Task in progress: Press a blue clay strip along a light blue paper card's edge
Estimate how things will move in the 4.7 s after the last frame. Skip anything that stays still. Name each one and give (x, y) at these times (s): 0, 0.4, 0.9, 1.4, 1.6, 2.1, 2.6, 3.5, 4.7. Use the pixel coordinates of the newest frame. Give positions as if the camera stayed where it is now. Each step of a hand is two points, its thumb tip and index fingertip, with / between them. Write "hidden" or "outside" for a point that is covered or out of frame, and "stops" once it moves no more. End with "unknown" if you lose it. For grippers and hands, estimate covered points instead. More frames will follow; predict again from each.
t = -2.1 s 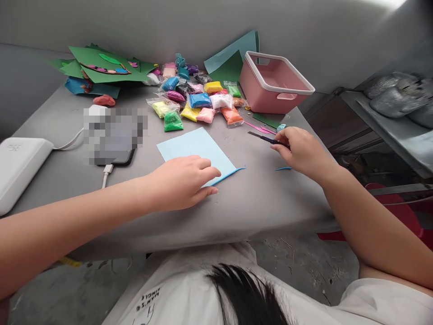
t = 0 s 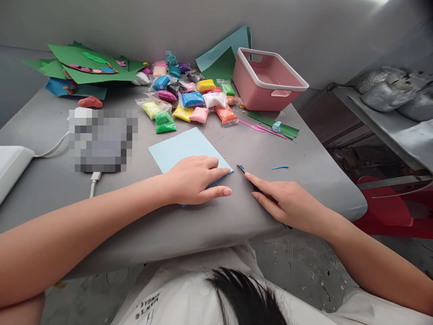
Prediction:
dark blue craft knife: (264, 194) (275, 189) (260, 200) (277, 130) (266, 141) stops
short blue clay strip: (280, 167) (280, 167) (280, 167) (280, 167) (280, 167) (276, 168) (218, 139) hidden hidden
small blue clay lump: hidden hidden (223, 177) (198, 152) (199, 145) (191, 136) (179, 143) hidden (198, 162)
left hand: (231, 191)/(229, 172) (226, 184)/(225, 172) (237, 171)/(244, 167) (206, 135)/(210, 144) (206, 149)/(211, 141) (202, 108)/(197, 144) (197, 141)/(193, 150) (201, 149)/(196, 153) (204, 187)/(204, 162)
right hand: (256, 193)/(243, 175) (271, 189)/(258, 167) (254, 200)/(234, 175) (276, 136)/(267, 131) (270, 143)/(266, 141) (276, 166)/(283, 171) (222, 138)/(220, 145) (227, 162)/(216, 143) (246, 178)/(238, 177)

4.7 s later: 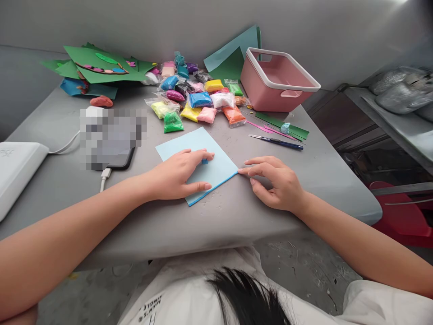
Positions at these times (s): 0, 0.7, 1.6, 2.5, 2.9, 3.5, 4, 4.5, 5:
light blue paper card: (198, 161) (198, 161) (198, 161) (195, 176) (199, 179) (198, 183) stops
long blue clay strip: (215, 188) (215, 188) (215, 188) (230, 180) (235, 181) (231, 172) stops
small blue clay lump: (205, 162) (204, 162) (204, 163) (210, 158) (212, 156) (209, 164) stops
left hand: (211, 187)/(211, 161) (210, 186)/(213, 163) (210, 187)/(213, 164) (219, 205)/(207, 165) (218, 185)/(219, 158) (221, 190)/(215, 162) stops
right hand: (254, 179)/(246, 178) (254, 181)/(245, 179) (257, 181)/(249, 178) (257, 170)/(256, 161) (246, 163)/(244, 154) (233, 161)/(229, 154) (231, 166)/(226, 159) (236, 165)/(228, 159) (240, 166)/(233, 161)

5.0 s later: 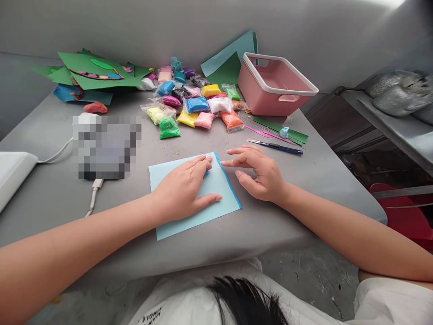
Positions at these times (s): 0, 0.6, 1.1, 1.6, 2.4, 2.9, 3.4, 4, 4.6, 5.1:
right hand: (239, 173)/(231, 169) (239, 178)/(230, 174) (235, 179)/(226, 171) (233, 178)/(225, 168) (231, 177)/(225, 166) (241, 182)/(232, 180) (243, 186)/(233, 183) (243, 184)/(234, 181) (247, 192)/(234, 187) (251, 196)/(237, 192)

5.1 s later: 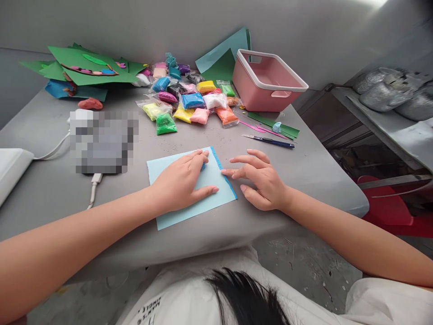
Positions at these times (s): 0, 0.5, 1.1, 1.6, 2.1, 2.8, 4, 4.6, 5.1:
right hand: (245, 186)/(232, 183) (247, 189)/(233, 184) (252, 193)/(236, 187) (254, 194)/(240, 190) (258, 197)/(244, 192) (260, 200)/(244, 196) (262, 208)/(248, 209) (266, 205)/(254, 208) (263, 209)/(251, 212)

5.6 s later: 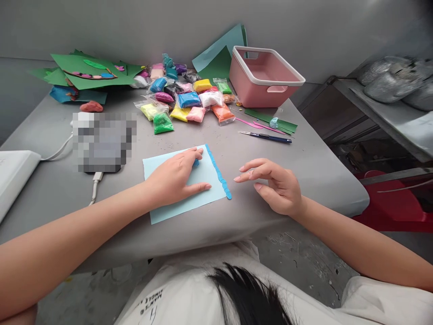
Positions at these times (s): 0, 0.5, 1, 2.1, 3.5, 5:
light blue paper card: (184, 182) (183, 182) (183, 184) (178, 195) (195, 201) (195, 201)
dark blue craft knife: (267, 137) (267, 137) (267, 137) (262, 141) (215, 146) (228, 145)
long blue clay strip: (219, 172) (217, 172) (216, 173) (205, 165) (205, 159) (205, 159)
small blue clay lump: (196, 162) (185, 154) (174, 145) (188, 174) hidden hidden
left hand: (211, 187)/(202, 163) (187, 162)/(176, 141) (185, 162)/(178, 150) (198, 195)/(197, 174) (203, 186)/(196, 163) (198, 181)/(190, 167)
right hand: (257, 186)/(250, 183) (264, 136)/(258, 135) (258, 128)/(255, 129) (257, 142)/(259, 146) (210, 147)/(208, 150) (206, 168)/(194, 155)

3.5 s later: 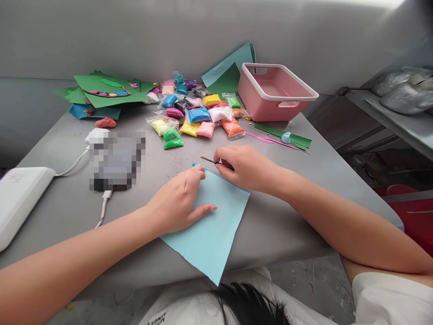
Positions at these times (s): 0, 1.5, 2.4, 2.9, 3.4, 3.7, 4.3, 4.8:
dark blue craft knife: (226, 164) (240, 163) (240, 163) (240, 163) (240, 163) (240, 163) (234, 161) (218, 162)
left hand: (214, 207)/(206, 182) (208, 201)/(200, 185) (210, 204)/(206, 193) (214, 214)/(206, 199) (215, 215)/(208, 202) (214, 214)/(208, 203) (183, 164)/(178, 179) (176, 157)/(181, 160)
right hand: (221, 164)/(218, 168) (216, 187)/(204, 172) (230, 188)/(214, 176) (238, 191)/(220, 182) (246, 197)/(229, 187) (258, 192)/(241, 185) (240, 165)/(239, 167) (230, 169)/(214, 163)

